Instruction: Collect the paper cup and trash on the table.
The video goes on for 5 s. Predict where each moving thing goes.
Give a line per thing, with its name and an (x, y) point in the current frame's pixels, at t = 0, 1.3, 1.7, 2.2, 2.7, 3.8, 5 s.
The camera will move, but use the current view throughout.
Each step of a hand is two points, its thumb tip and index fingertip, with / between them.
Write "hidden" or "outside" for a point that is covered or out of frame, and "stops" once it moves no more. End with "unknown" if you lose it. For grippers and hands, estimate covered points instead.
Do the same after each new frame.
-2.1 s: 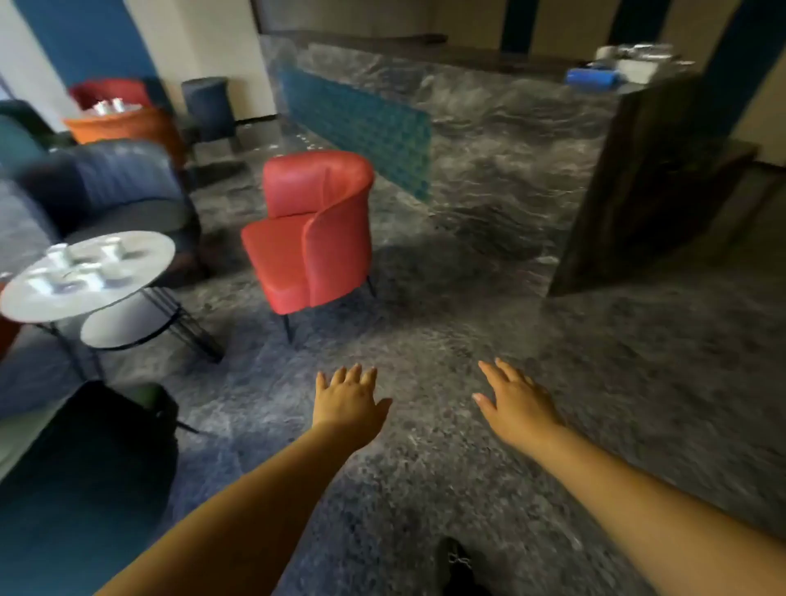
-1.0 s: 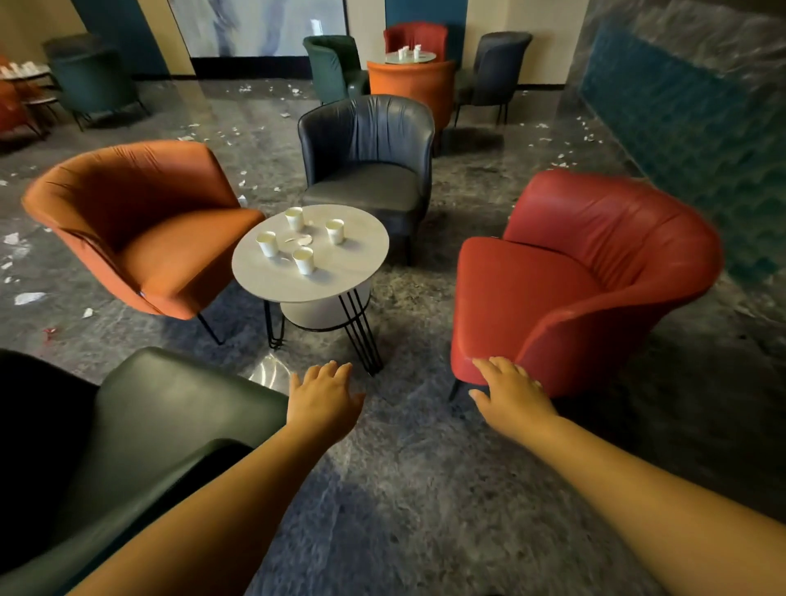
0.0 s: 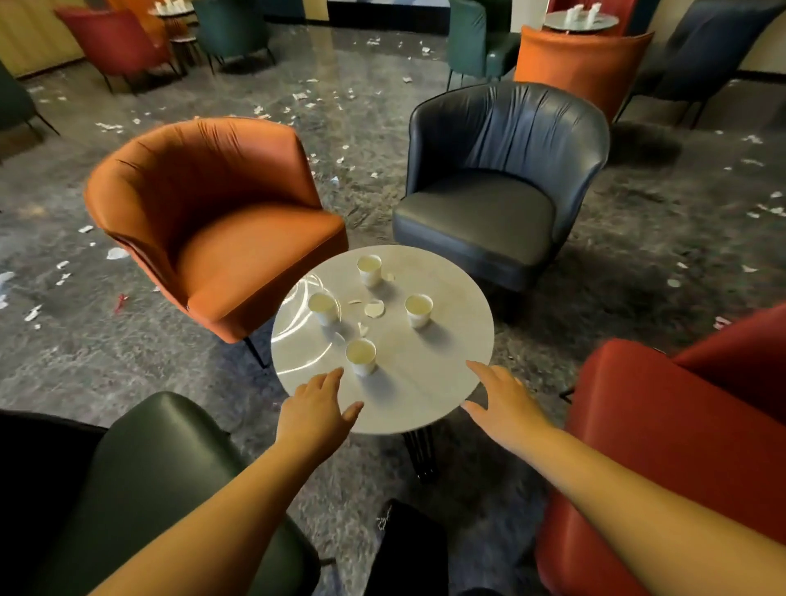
white paper cup: (361, 356) (408, 295) (415, 306) (393, 301) (399, 295) hidden hidden
white paper cup: (323, 308) (323, 308) (323, 308) (323, 308) (360, 251) (415, 295) (409, 306)
left hand: (364, 394)/(340, 357) (420, 297)/(401, 275) (422, 307)/(406, 287) (340, 304)/(317, 280) (372, 254)/(353, 231) (418, 275)/(411, 264) (345, 341)/(339, 333)
right hand: (462, 395)/(468, 355) (413, 318)/(421, 287) (407, 319)/(408, 295) (384, 312)/(392, 287) (388, 304)/(398, 282) (402, 300)/(411, 286) (400, 316)/(411, 294)

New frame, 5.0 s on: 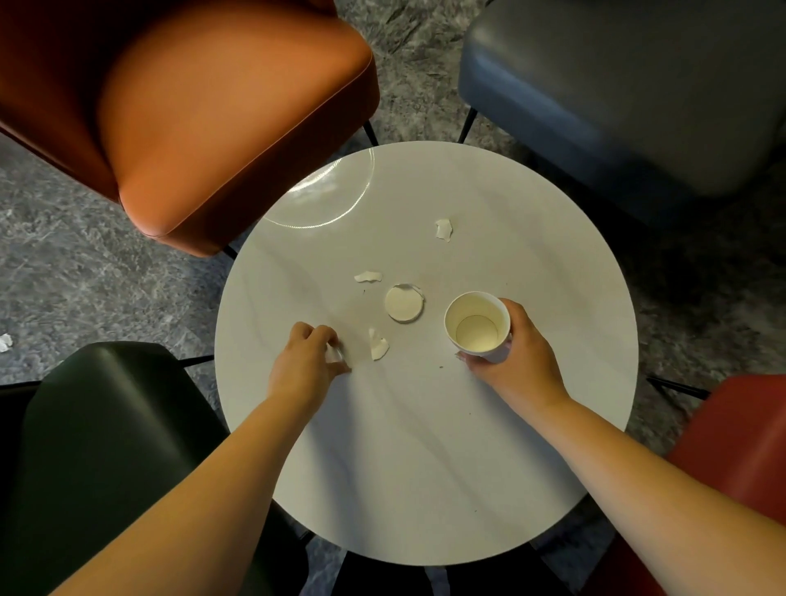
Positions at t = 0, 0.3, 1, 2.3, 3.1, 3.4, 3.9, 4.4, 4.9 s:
white paper cup: (476, 326) (476, 323) (473, 322) (506, 308) (531, 305) (530, 297) (508, 287) stops
round white paper disc: (403, 302) (403, 302) (462, 310) (460, 275) (481, 279) (480, 249) (503, 296) stops
small white paper strip: (367, 276) (367, 276) (367, 276) (367, 276) (367, 276) (367, 276) (368, 270) (416, 249) hidden
left hand: (345, 363)/(334, 348) (385, 348)/(374, 328) (465, 312)/(458, 294) (466, 286)/(451, 258) (486, 290)/(476, 258) (477, 240)/(467, 235) (381, 272)/(374, 262) (421, 245)/(409, 246) (440, 227)/(444, 221)
right hand: (456, 355)/(486, 304) (455, 353)/(486, 304) (450, 349)/(477, 301) (480, 339)/(513, 292) (504, 335)/(539, 291) (500, 326)/(536, 283) (482, 318)/(516, 275) stops

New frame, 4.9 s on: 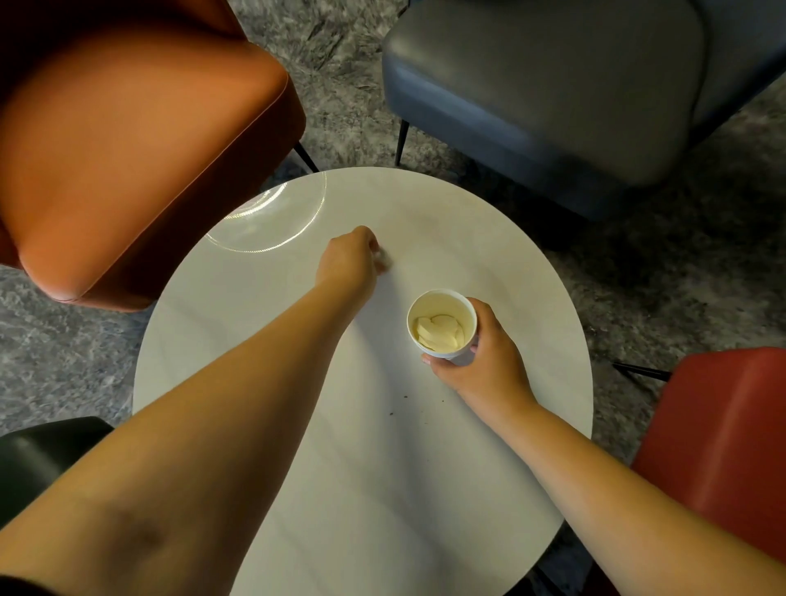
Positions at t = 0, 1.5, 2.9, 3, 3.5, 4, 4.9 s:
white paper cup: (442, 324) outside outside outside outside outside outside
left hand: (371, 259)/(374, 252) (571, 373)/(575, 368) outside outside outside outside outside
right hand: (421, 358)/(452, 304) outside outside outside outside outside outside

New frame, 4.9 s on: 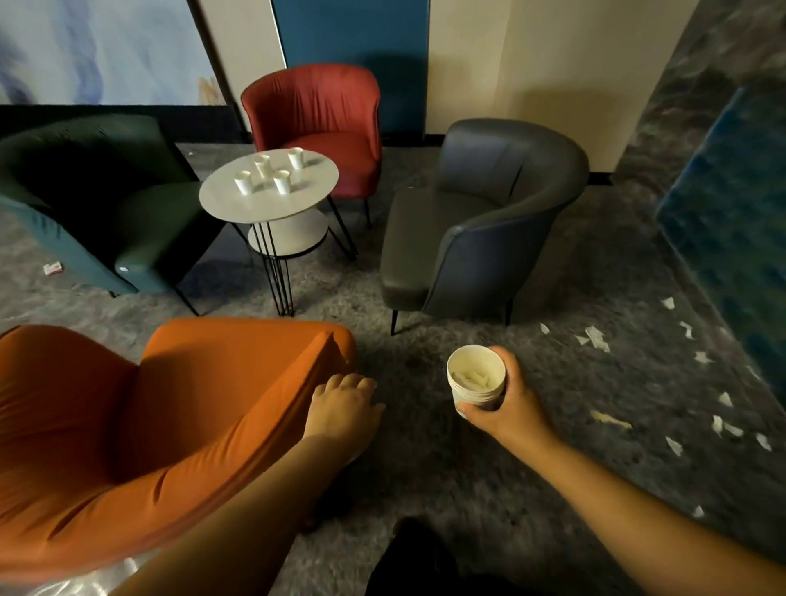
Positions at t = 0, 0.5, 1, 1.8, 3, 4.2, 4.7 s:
white paper cup: (475, 374) (432, 228) (383, 161) (314, 139) (300, 151) (308, 157) (302, 154)
white paper cup: (244, 182) (244, 182) (244, 182) (244, 182) (254, 145) (277, 148) (281, 174)
white paper cup: (263, 166) (263, 166) (263, 166) (263, 166) (263, 166) (283, 153) hidden
left hand: (383, 391)/(375, 370) (359, 261)/(354, 252) (321, 196)/(310, 194) (262, 162)/(253, 163) (262, 144)/(247, 131) (285, 153)/(276, 140) (293, 181)/(278, 164)
right hand: (454, 402)/(479, 344) (420, 251)/(435, 217) (376, 175)/(382, 152) (308, 149)/(314, 133) (292, 160)/(301, 148) (301, 164)/(309, 154) (295, 161)/(304, 151)

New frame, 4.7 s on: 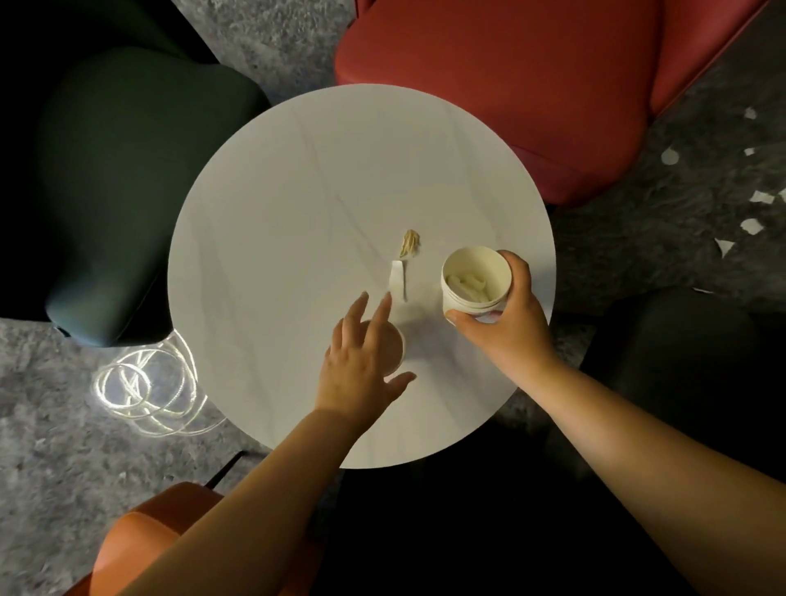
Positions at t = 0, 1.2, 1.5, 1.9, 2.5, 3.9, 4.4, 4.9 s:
white paper cup: (475, 279) (409, 346) (444, 327) (452, 306) (466, 307) (497, 299) (451, 296) (193, 306)
long white paper scrap: (397, 279) (397, 279) (398, 276) (403, 270) (463, 295) hidden hidden hidden
square white paper piece: (448, 291) (448, 291) (448, 291) hidden hidden (507, 280) (449, 285) hidden
left hand: (415, 378)/(386, 295) (349, 292)/(371, 298) (401, 279)/(394, 253) (397, 255)/(394, 252) (417, 242)/(404, 236) (502, 280)/(491, 270) (352, 266)/(359, 260) (43, 435)/(36, 407)
right hand: (444, 315)/(487, 256) (390, 376)/(403, 322) (422, 362)/(441, 301) (427, 342)/(453, 283) (442, 341)/(473, 286) (466, 328)/(495, 273) (425, 344)/(453, 272) (166, 378)/(173, 280)

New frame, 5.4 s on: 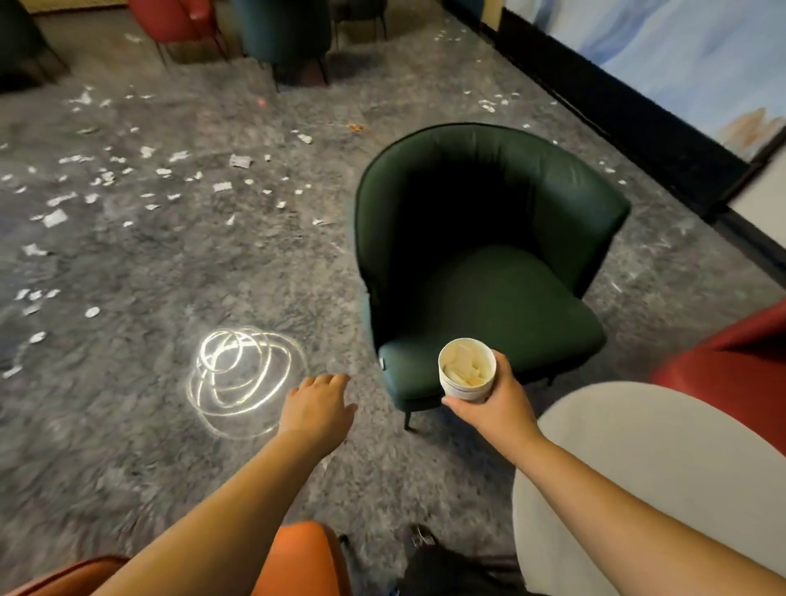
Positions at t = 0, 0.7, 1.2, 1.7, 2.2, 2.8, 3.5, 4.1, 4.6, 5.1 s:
white paper cup: (467, 367) (301, 207) (249, 122) (260, 63) (272, 20) outside outside outside outside outside
left hand: (356, 397)/(347, 368) (242, 257)/(230, 241) (200, 169)/(197, 162) (222, 95)/(220, 92) (236, 48)/(236, 47) (284, 6)/(284, 4) outside outside outside outside
right hand: (441, 402)/(472, 355) (284, 229)/(300, 197) (232, 140)/(253, 121) (247, 71)/(265, 60) (260, 27)/(277, 20) outside outside outside outside outside

